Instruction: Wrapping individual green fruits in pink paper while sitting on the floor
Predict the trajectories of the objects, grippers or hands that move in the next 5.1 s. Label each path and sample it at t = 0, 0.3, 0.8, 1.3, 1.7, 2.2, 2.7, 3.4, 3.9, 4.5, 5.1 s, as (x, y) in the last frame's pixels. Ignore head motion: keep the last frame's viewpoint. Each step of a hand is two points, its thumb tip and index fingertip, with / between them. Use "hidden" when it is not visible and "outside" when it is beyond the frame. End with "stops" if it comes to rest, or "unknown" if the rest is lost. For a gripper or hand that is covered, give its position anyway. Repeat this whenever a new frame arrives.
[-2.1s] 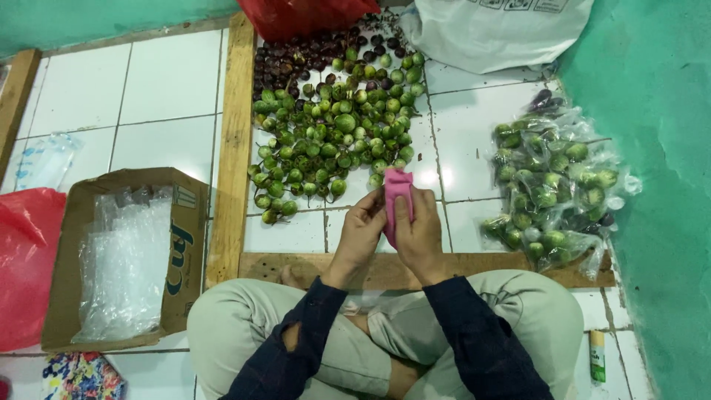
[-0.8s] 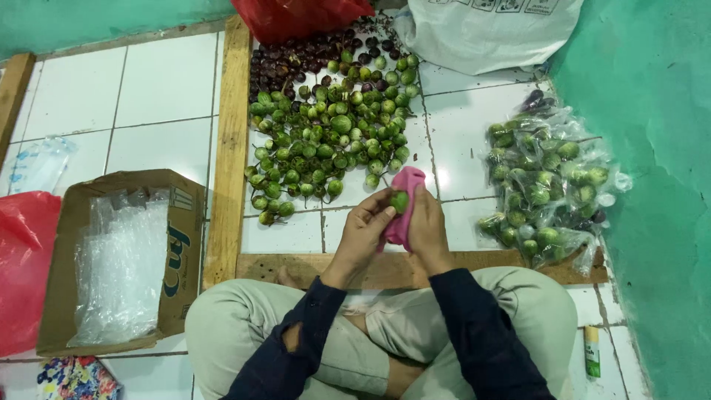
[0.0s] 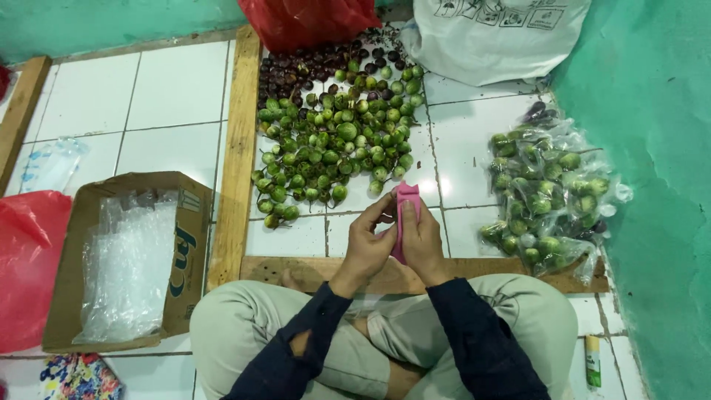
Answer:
pink cloth: (405, 213) (409, 215) (408, 212) (396, 212) (408, 210) (408, 236) (417, 232) (424, 227) (420, 219) (415, 216) (403, 205)
round green fruit with stem: (399, 212) (397, 215) (395, 213) (393, 211) (391, 209) (380, 243) (369, 258) (355, 277) stops
left hand: (403, 223)/(395, 189) (404, 227)/(399, 199) (402, 223)/(402, 207) (381, 207)/(385, 198) (389, 215)/(388, 196) (389, 249)/(384, 230) (355, 276)/(350, 272) (355, 258)/(335, 249) (324, 215)/(314, 218) (346, 203)/(336, 188) (403, 210)/(402, 206)
right hand: (404, 199)/(392, 204) (409, 199)/(389, 210) (400, 196)/(385, 206) (389, 208)/(399, 208) (421, 192)/(410, 202) (417, 209)/(403, 222) (436, 204)/(423, 208) (446, 197)/(435, 204) (441, 191)/(425, 196) (431, 191)/(418, 195) (398, 198)/(398, 196)

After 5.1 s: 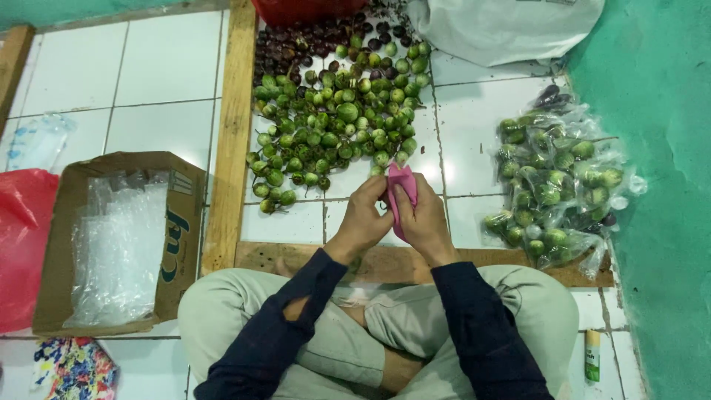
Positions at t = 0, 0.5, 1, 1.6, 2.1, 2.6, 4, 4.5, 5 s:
pink cloth: (401, 193) (387, 213) (402, 202) (403, 207) (392, 209) stops
left hand: (400, 198)/(400, 194) (381, 225)/(383, 197) (387, 215)/(384, 191) (385, 210)/(377, 180) (389, 211)/(383, 187) (390, 209)/(385, 187) (388, 209)/(388, 186) (387, 218)/(395, 223) (384, 212)/(389, 187)
right hand: (395, 186)/(396, 183) (376, 201)/(374, 211) (410, 180)/(396, 198) (408, 186)/(396, 194) (387, 189)/(386, 197) (402, 187)/(401, 194) (411, 186)/(399, 202) (394, 203)/(395, 201) (396, 181)/(397, 179)

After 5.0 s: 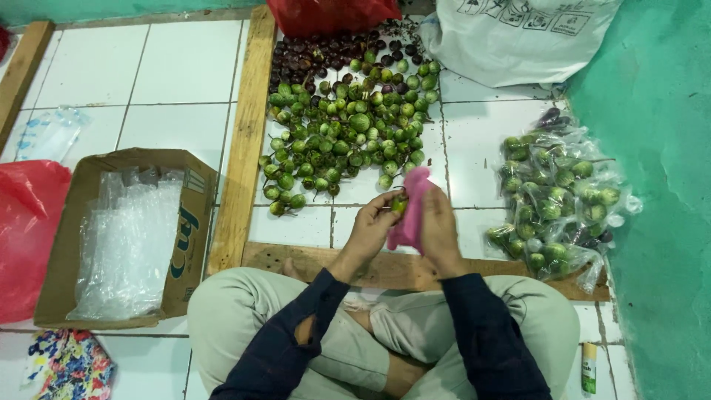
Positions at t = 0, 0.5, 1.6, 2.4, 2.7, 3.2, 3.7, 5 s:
pink cloth: (411, 208) (410, 210) (407, 214) (406, 210) (405, 215) (413, 221) (415, 222) (430, 193)
left hand: (398, 216)/(404, 193) (407, 217)/(403, 195) (402, 212)/(396, 192) (383, 197)/(390, 191) (390, 200)/(396, 192) (408, 213)/(405, 192) (407, 218)/(410, 195) (405, 218)/(405, 196)
right hand: (416, 185)/(413, 184) (419, 193)/(407, 206) (403, 197)/(398, 190) (412, 194)/(412, 196) (408, 196)/(405, 207) (416, 193)/(418, 210) (416, 199)/(416, 212) (430, 187)/(442, 179)

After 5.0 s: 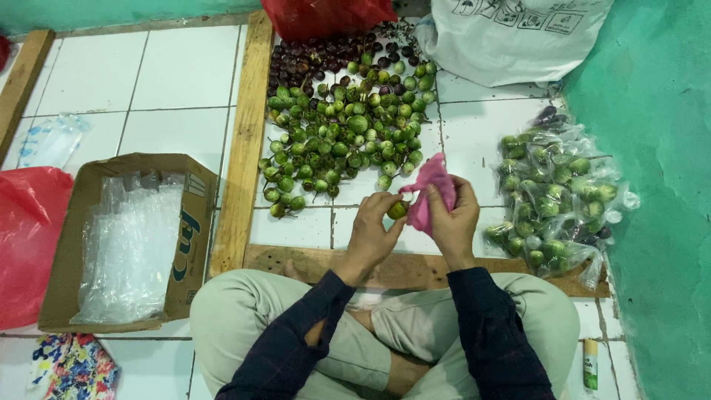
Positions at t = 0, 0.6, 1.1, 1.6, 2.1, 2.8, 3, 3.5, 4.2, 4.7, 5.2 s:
pink cloth: (428, 192) (408, 216) stops
left hand: (404, 218)/(403, 196) (407, 219)/(407, 197) (405, 208)/(404, 194) (407, 214)/(403, 188) (406, 211)/(400, 186) (399, 217)/(402, 196) (405, 215)/(407, 193) (405, 213)/(404, 189) (402, 212)/(402, 196) (408, 216)/(405, 195) (393, 204)/(397, 196)
right hand: (427, 187)/(439, 178) (415, 193)/(402, 203) (427, 190)/(416, 207) (420, 192)/(408, 207) (418, 190)/(407, 207) (405, 190)/(393, 200) (419, 190)/(409, 207) (416, 190)/(403, 199) (411, 190)/(401, 207) (417, 194)/(406, 209) (415, 194)/(401, 203)

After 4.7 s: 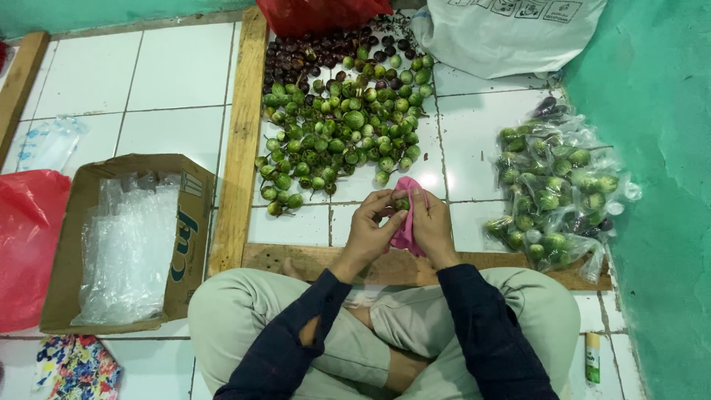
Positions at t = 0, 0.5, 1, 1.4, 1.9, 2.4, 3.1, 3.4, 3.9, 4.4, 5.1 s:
pink cloth: (405, 214) (404, 210) (399, 221) (410, 227) (410, 229) (407, 231) (403, 224) (400, 216) (391, 218) (391, 213) (390, 210)
round yellow-green fruit with stem: (401, 203) (397, 203) (381, 221) (377, 257) hidden hidden (370, 262) stops
small dark green fruit: (330, 188) (330, 188) (330, 188) (330, 188) (330, 188) (330, 188) (323, 189) (336, 189) (357, 197) (382, 206) (383, 205)
left hand: (406, 212)/(403, 190) (391, 199)/(396, 192) (380, 212)/(382, 206) (389, 257)/(375, 246) (375, 252)/(364, 245) (375, 254)/(358, 238) (331, 195)/(319, 186) (333, 185)/(335, 187) (382, 203)/(385, 209) (376, 199)/(379, 202) (389, 211)/(391, 193)
right hand: (415, 189)/(404, 204) (413, 189)/(399, 199) (407, 198)/(402, 210) (415, 207)/(414, 216) (415, 209)/(417, 216) (410, 216)/(411, 221) (405, 206)/(411, 202) (396, 200)/(399, 199) (389, 201)/(389, 198) (379, 205)/(378, 192) (392, 197)/(389, 186)

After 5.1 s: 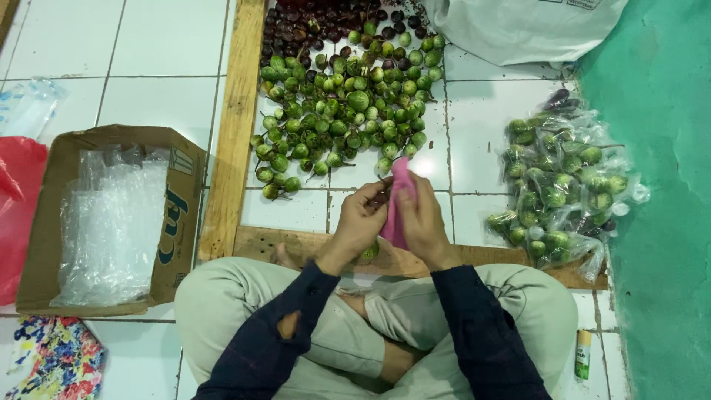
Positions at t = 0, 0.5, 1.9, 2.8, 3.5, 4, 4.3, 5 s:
pink cloth: (398, 201) (403, 207) (412, 204) (401, 217) (401, 220) (403, 210) (407, 208) (402, 202)
right hand: (402, 187)/(397, 174) (415, 182)/(393, 179) (419, 181)/(415, 184) (409, 188)/(399, 200) (412, 182)/(400, 199) (405, 183)/(397, 190) (413, 179)/(403, 193) (411, 183)/(402, 199)

